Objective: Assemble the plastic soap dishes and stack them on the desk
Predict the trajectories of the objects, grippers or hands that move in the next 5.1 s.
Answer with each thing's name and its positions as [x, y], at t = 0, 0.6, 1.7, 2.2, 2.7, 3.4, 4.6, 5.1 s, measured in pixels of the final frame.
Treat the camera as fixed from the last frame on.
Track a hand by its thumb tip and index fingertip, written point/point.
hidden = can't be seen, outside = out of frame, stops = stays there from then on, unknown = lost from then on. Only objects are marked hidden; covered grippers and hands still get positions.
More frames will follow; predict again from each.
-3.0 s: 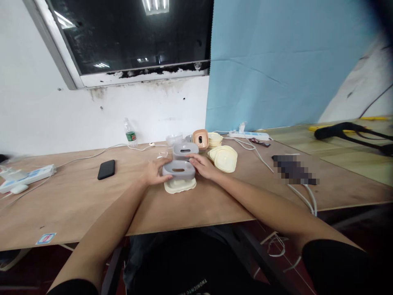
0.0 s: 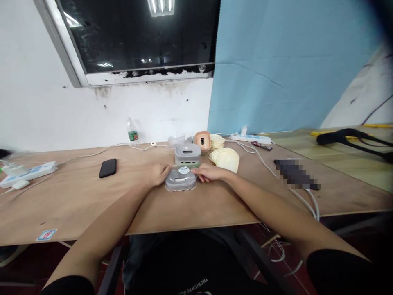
gray slotted soap dish insert: [181, 179] [181, 180] [136, 159] [126, 163] stops
clear soap dish lid with sticker: [182, 171] [181, 173] [136, 156] [126, 159] stops
cream scalloped soap dish base: [228, 161] [228, 161] [228, 161] [226, 163] [227, 162] [198, 162] [185, 185] [185, 185]
gray slotted soap dish insert: [188, 151] [188, 151] [188, 151] [188, 151] [188, 151] [188, 151] [188, 146] [184, 178]
left hand: [172, 166]/[171, 174] [172, 166]/[172, 174] [141, 160]/[131, 156] [150, 158]/[144, 154] [169, 175]/[167, 168] [167, 163]/[167, 159] [172, 168]/[172, 162] [175, 179]/[176, 176]
right hand: [190, 170]/[203, 182] [190, 176]/[201, 181] [190, 177]/[190, 174] [215, 147]/[215, 147] [226, 152]/[224, 151] [212, 147]/[210, 141] [198, 155]/[196, 150] [192, 181]/[193, 176]

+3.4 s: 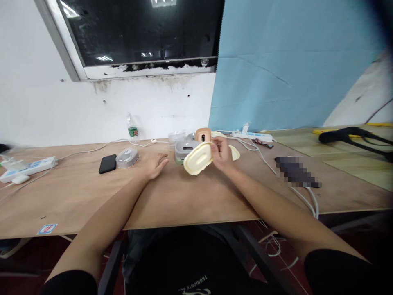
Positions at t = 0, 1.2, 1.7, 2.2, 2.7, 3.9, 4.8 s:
cream scalloped soap dish base: [199, 158] [185, 181] [185, 181] [187, 186] [184, 189] stops
gray slotted soap dish insert: [185, 147] [189, 142] [184, 174] [186, 177] [183, 177] stops
clear soap dish lid with sticker: hidden hidden hidden hidden [178, 137] [182, 159] [184, 174]
left hand: [167, 159]/[168, 155] [172, 164]/[172, 158] [176, 175]/[176, 173] [177, 169]/[178, 174] [175, 169]/[175, 169] [169, 157]/[166, 145] [176, 168]/[175, 171]
right hand: [213, 144]/[211, 138] [199, 152]/[197, 147] [192, 177]/[193, 172] [191, 177]/[201, 174] [179, 131]/[177, 128] [189, 155]/[186, 152] [187, 164]/[198, 173]

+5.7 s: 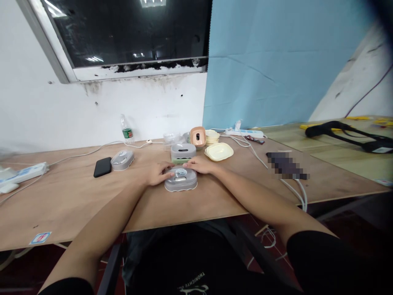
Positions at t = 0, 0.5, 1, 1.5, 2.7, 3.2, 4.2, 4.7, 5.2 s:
gray slotted soap dish insert: [181, 180] [181, 181] [182, 181] [182, 179] [151, 159] [149, 163] [155, 162] [146, 160] [146, 160]
clear soap dish lid with sticker: [181, 174] [181, 174] [181, 175] [181, 173] [151, 156] [149, 159] [156, 157] [146, 157] [146, 156]
left hand: [175, 173]/[176, 167] [178, 183]/[183, 168] [177, 187]/[185, 168] [179, 193]/[185, 167] [153, 162]/[145, 154] [146, 156]/[142, 157] [159, 164]/[158, 156] [144, 156]/[137, 154] [142, 157]/[141, 158]
right hand: [183, 166]/[193, 172] [182, 165]/[192, 171] [183, 168]/[192, 171] [182, 165]/[190, 170] [182, 171]/[182, 168] [182, 172]/[182, 168] [182, 172]/[182, 169] [182, 172]/[182, 169] [188, 156]/[187, 158]

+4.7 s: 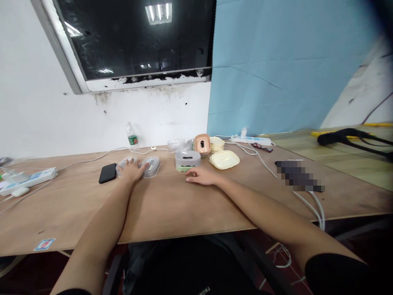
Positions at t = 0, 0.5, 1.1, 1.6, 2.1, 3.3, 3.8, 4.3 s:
gray slotted soap dish insert: [150, 167] [150, 167] [146, 168] [141, 168] stops
clear soap dish lid with sticker: [150, 164] [150, 163] [146, 163] [141, 163] stops
cream scalloped soap dish base: [224, 159] [224, 159] [225, 158] [226, 158] [224, 149] [183, 187] stops
gray slotted soap dish insert: [187, 157] [187, 157] [187, 157] [187, 157] [187, 157] [187, 158] [184, 153] [182, 172]
left hand: [148, 163]/[142, 160] [146, 163]/[146, 164] [151, 163]/[148, 159] [166, 176]/[163, 171] [166, 175]/[163, 168] [176, 179]/[176, 177] [171, 168]/[164, 152] [173, 176]/[173, 164]
right hand: [187, 180]/[186, 176] [193, 163]/[192, 166] [212, 154]/[213, 152] [209, 158]/[211, 153] [211, 153]/[207, 151] [193, 161]/[193, 155] [191, 163]/[189, 158] [187, 186]/[180, 166]

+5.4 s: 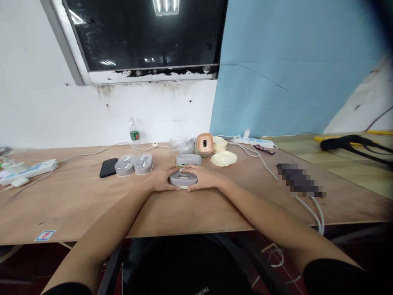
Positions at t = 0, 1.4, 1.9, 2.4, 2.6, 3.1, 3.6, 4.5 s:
clear soap dish lid with sticker: hidden hidden [179, 143] [181, 153] [182, 160] [181, 170] [182, 172] hidden
left hand: [179, 191]/[180, 168] [180, 188]/[181, 173] [180, 188]/[180, 172] [171, 164]/[166, 149] [169, 161]/[169, 159] [172, 164]/[170, 171] [176, 173]/[176, 164] unknown
right hand: [189, 193]/[180, 171] [185, 164]/[183, 157] [185, 145]/[182, 142] [194, 156]/[194, 153] [194, 159]/[192, 154] [189, 166]/[188, 166] [189, 167]/[187, 169] [187, 176]/[186, 173]

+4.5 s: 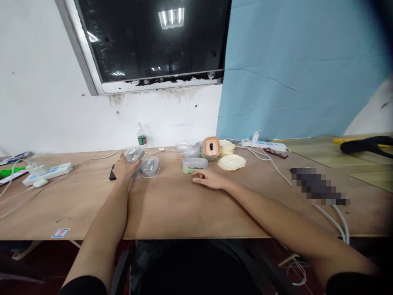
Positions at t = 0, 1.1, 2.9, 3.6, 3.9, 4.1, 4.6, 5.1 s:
cream scalloped soap dish base: [232, 161] [232, 161] hidden [206, 168] [191, 185] [190, 183] [185, 180] [182, 185]
gray slotted soap dish insert: [195, 163] [195, 163] [195, 163] [195, 163] [195, 163] [188, 164] [190, 157] [179, 172]

